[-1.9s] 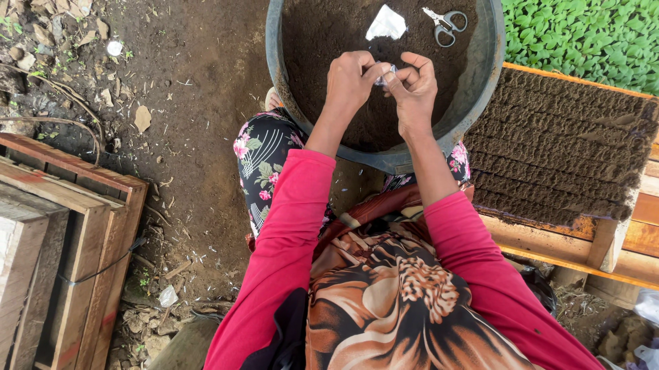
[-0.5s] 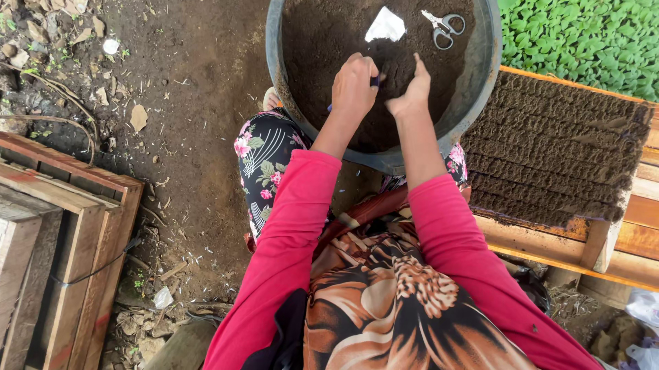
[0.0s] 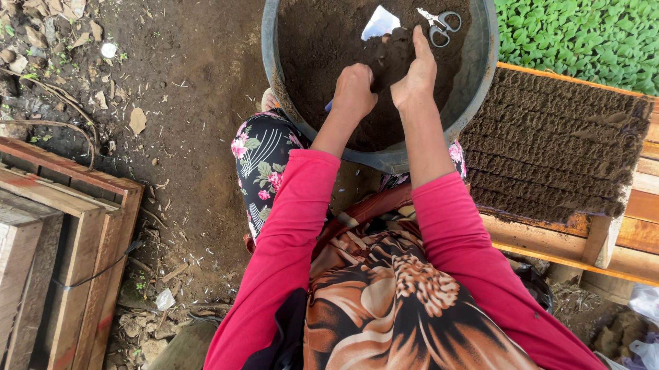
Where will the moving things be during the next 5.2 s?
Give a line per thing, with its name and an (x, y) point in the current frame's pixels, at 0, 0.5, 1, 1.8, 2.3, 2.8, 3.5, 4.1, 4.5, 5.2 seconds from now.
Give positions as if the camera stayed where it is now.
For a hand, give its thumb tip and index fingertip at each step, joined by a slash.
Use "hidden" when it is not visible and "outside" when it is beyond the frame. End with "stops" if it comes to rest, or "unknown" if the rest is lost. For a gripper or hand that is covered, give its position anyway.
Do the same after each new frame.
small purple plastic seedling bag: (375, 84) (377, 88) (393, 93) (572, 192) (586, 220) hidden hidden hidden hidden hidden
small purple plastic seedling bag: hidden hidden hidden (343, 93) (339, 88) (340, 89) (371, 89) (359, 91) (362, 94) (364, 97)
left hand: (372, 96)/(366, 90) (368, 92)/(371, 82) (390, 112)/(391, 92) (345, 87)/(340, 66) (336, 95)/(335, 95) (334, 89)/(334, 85) (369, 84)/(365, 94) (354, 95)/(350, 101) (357, 98)/(355, 92) (358, 105)/(349, 101)
right hand: (417, 29)/(401, 30) (390, 99)/(380, 93) (406, 97)/(405, 95) (565, 189)/(581, 190) (580, 225)/(588, 215) (582, 161)/(601, 155) (375, 94)/(378, 97) (384, 75)/(378, 84) (404, 55)/(383, 51) (385, 70)/(374, 66)

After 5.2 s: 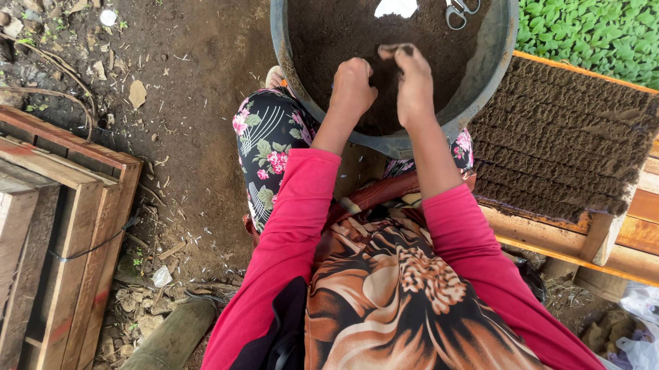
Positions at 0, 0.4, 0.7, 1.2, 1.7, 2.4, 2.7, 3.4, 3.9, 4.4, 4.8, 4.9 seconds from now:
small purple plastic seedling bag: (374, 82) (375, 84) (385, 82) (380, 73) (382, 79) (588, 177) (606, 229) hidden hidden hidden hidden hidden
small purple plastic seedling bag: hidden hidden hidden hidden hidden (351, 70) (346, 66) (345, 71) (380, 65) (383, 71) (369, 66) (368, 66)
left hand: (367, 90)/(358, 85) (366, 87)/(372, 74) (387, 102)/(379, 80) (380, 89)/(390, 71) (389, 91)/(390, 73) (349, 75)/(346, 56) (342, 74)/(342, 71) (335, 69)/(338, 65) (377, 60)/(372, 64) (371, 70)/(369, 65) (364, 69)/(364, 71) (364, 72)/(365, 64)
right hand: (399, 54)/(388, 49) (388, 96)/(388, 96) (402, 83)/(397, 85) (382, 110)/(377, 98) (404, 89)/(401, 55) (580, 178)/(598, 176) (602, 229)/(613, 229) (602, 157)/(628, 148) (389, 68)/(392, 54) (408, 43)/(413, 41) (394, 51)/(386, 60) (400, 47)/(383, 51)

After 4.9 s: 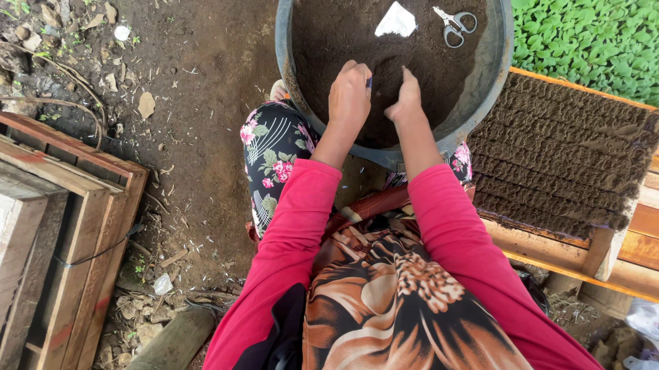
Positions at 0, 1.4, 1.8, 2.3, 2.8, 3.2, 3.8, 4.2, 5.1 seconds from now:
small purple plastic seedling bag: (370, 83) (379, 94) (387, 93) (381, 86) (378, 92) (389, 91) (569, 164) (619, 243) hidden
left hand: (366, 89)/(367, 82) (366, 99)/(374, 82) (393, 113)/(377, 104) (380, 103)/(393, 86) (385, 104)/(384, 92) (396, 107)/(403, 72) (362, 77)/(363, 54) (347, 85)/(347, 78) (347, 87)/(339, 68)
right hand: (401, 64)/(385, 68) (391, 108)/(387, 103) (407, 93)/(403, 84) (383, 114)/(382, 100) (404, 92)/(397, 80) (398, 108)/(400, 76) (558, 165)/(575, 160) (615, 243)/(625, 243) (596, 126)/(611, 116)

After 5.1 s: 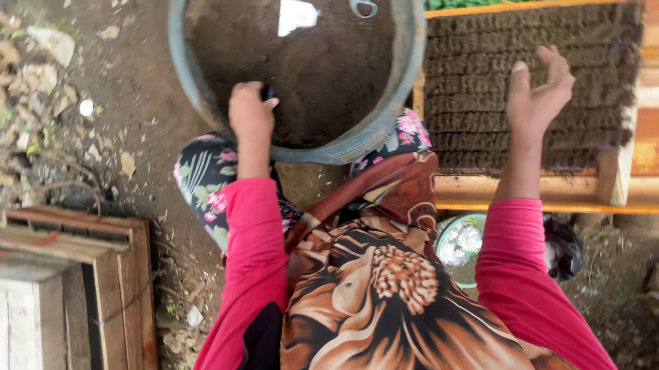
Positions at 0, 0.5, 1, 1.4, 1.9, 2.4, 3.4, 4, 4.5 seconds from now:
small purple plastic seedling bag: (270, 94) (268, 96) (298, 100) (283, 99) (272, 105) (279, 108) (292, 113) (288, 111) (287, 100)
bunch of flat purple plastic bags: hidden hidden hidden hidden hidden (259, 105) hidden (241, 111) (249, 109)
left hand: (277, 103)/(262, 89) (263, 101)/(262, 104) (285, 102)/(286, 101) (281, 110)/(281, 107) (272, 111)/(267, 103) (294, 114)/(285, 113) (284, 112)/(285, 90) (301, 129)/(294, 117) (296, 112)/(289, 88)
right hand: (525, 71)/(538, 57) (308, 96)/(312, 77) (315, 80)/(315, 74) (323, 104)/(345, 91) (303, 71)/(306, 77) (288, 52)/(277, 58) (306, 124)/(296, 120) (304, 98)/(291, 95) (296, 123)/(291, 107)

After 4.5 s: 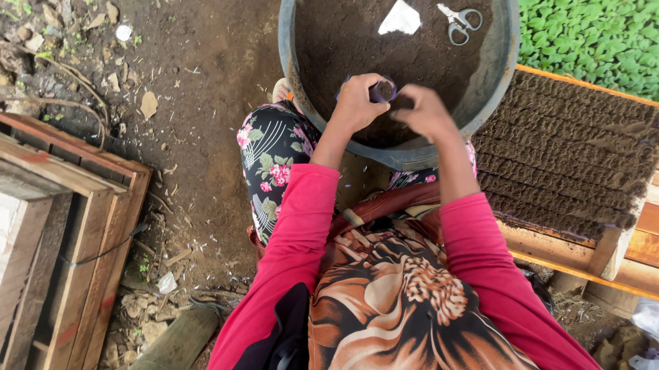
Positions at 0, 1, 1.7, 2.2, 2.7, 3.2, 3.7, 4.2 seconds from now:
small purple plastic seedling bag: (383, 91) (400, 99) (611, 227) (624, 236) (618, 235) (638, 219) hidden hidden
small purple plastic seedling bag: hidden hidden (345, 82) (343, 79) (340, 80) (345, 91) (395, 85) (397, 88)
left hand: (389, 106)/(389, 81) (401, 114)/(401, 62) (345, 90)/(346, 75) (342, 88)/(341, 83) (340, 86)/(339, 84) (343, 91)/(341, 89) (393, 80)/(391, 85) (385, 89)/(384, 85)
right hand: (387, 117)/(385, 100) (403, 115)/(399, 83) (598, 226)/(615, 228) (616, 244)/(623, 238) (610, 246)/(620, 236) (628, 218)/(649, 218) (457, 90)/(453, 87) (424, 65)/(427, 61)

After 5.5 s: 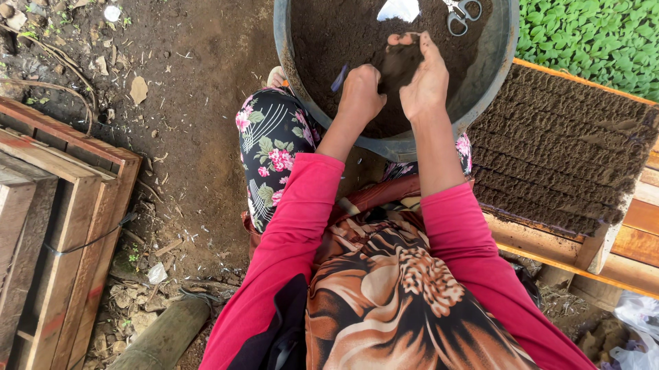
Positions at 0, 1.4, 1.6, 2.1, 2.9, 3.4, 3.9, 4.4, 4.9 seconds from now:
small purple plastic seedling bag: hidden (382, 81) (381, 82) (395, 90) (591, 217) (626, 241) (620, 232) (611, 229) (614, 228)
left hand: (378, 97)/(367, 93) (376, 96)/(390, 79) (380, 95)/(388, 81) (395, 104)/(401, 65) (346, 80)/(348, 70) stops
right hand: (422, 35)/(407, 44) (388, 111)/(384, 102) (402, 88)/(396, 76) (399, 106)/(397, 76) (586, 216)/(596, 216) (617, 246)/(633, 241) (613, 249)/(623, 237) (606, 241)/(615, 227) (610, 232)/(612, 241)

